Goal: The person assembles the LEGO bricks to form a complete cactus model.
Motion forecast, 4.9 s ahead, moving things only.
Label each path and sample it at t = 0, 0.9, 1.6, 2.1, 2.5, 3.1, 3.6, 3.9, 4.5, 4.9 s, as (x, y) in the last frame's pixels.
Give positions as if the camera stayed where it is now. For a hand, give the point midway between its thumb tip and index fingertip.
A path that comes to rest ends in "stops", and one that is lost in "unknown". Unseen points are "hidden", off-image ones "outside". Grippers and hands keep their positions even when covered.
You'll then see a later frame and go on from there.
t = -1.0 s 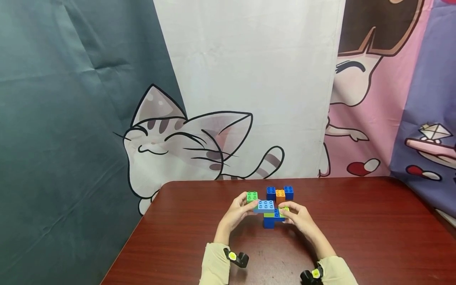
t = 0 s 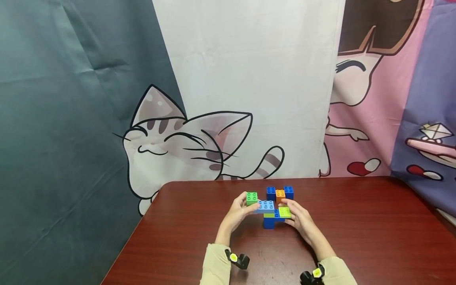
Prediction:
dark blue square brick: (289, 192) (289, 192) (289, 192) (290, 193) (295, 194) (295, 201) (294, 201) stops
right hand: (285, 203) (297, 197) (292, 192) (291, 193) (297, 195) (296, 201) (293, 199) (292, 197) stops

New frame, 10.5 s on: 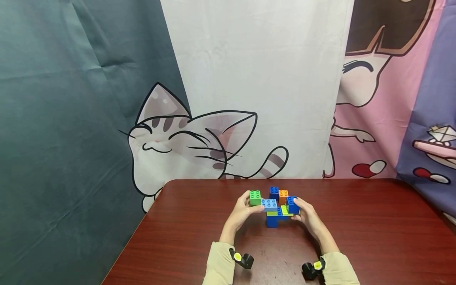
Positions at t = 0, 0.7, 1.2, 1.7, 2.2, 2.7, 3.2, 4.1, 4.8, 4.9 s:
orange square brick: (284, 196) (284, 196) (284, 196) (284, 196) (282, 196) (283, 197) (286, 196) (292, 195) (294, 190) (295, 188)
right hand: (292, 200) (297, 204) (295, 201) (289, 196) (286, 195) (287, 197) (291, 197) (298, 197) (299, 188) (300, 186)

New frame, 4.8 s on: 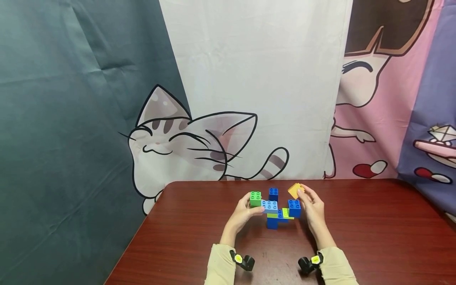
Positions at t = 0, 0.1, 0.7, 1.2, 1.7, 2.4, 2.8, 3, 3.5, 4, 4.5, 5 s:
orange square brick: (295, 191) (296, 188) (289, 186) (275, 193) (273, 197) stops
right hand: (299, 189) (301, 187) (294, 185) (275, 192) (272, 197) (272, 197) (272, 198) (273, 198) (274, 196) (274, 195) (275, 194) (273, 197)

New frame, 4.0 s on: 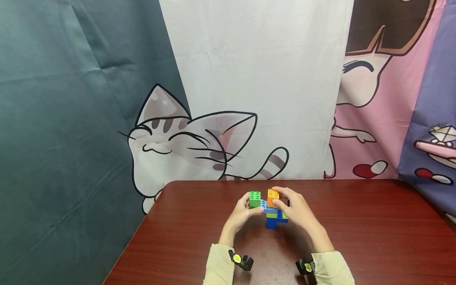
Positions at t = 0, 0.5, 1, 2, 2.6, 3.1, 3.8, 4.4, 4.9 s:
right hand: (273, 196) (274, 194) (273, 197) (272, 199) (271, 200) (272, 200) (272, 204) (273, 201) (287, 191)

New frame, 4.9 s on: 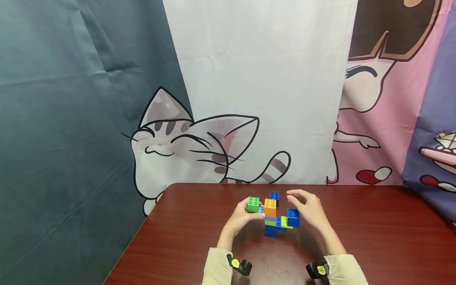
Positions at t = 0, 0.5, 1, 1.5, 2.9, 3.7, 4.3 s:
dark blue square brick: (275, 197) (275, 197) (275, 197) (275, 197) (278, 200) (283, 203) (283, 202)
right hand: (288, 195) (295, 202) (288, 212) (286, 209) (282, 197) (288, 198) (288, 198)

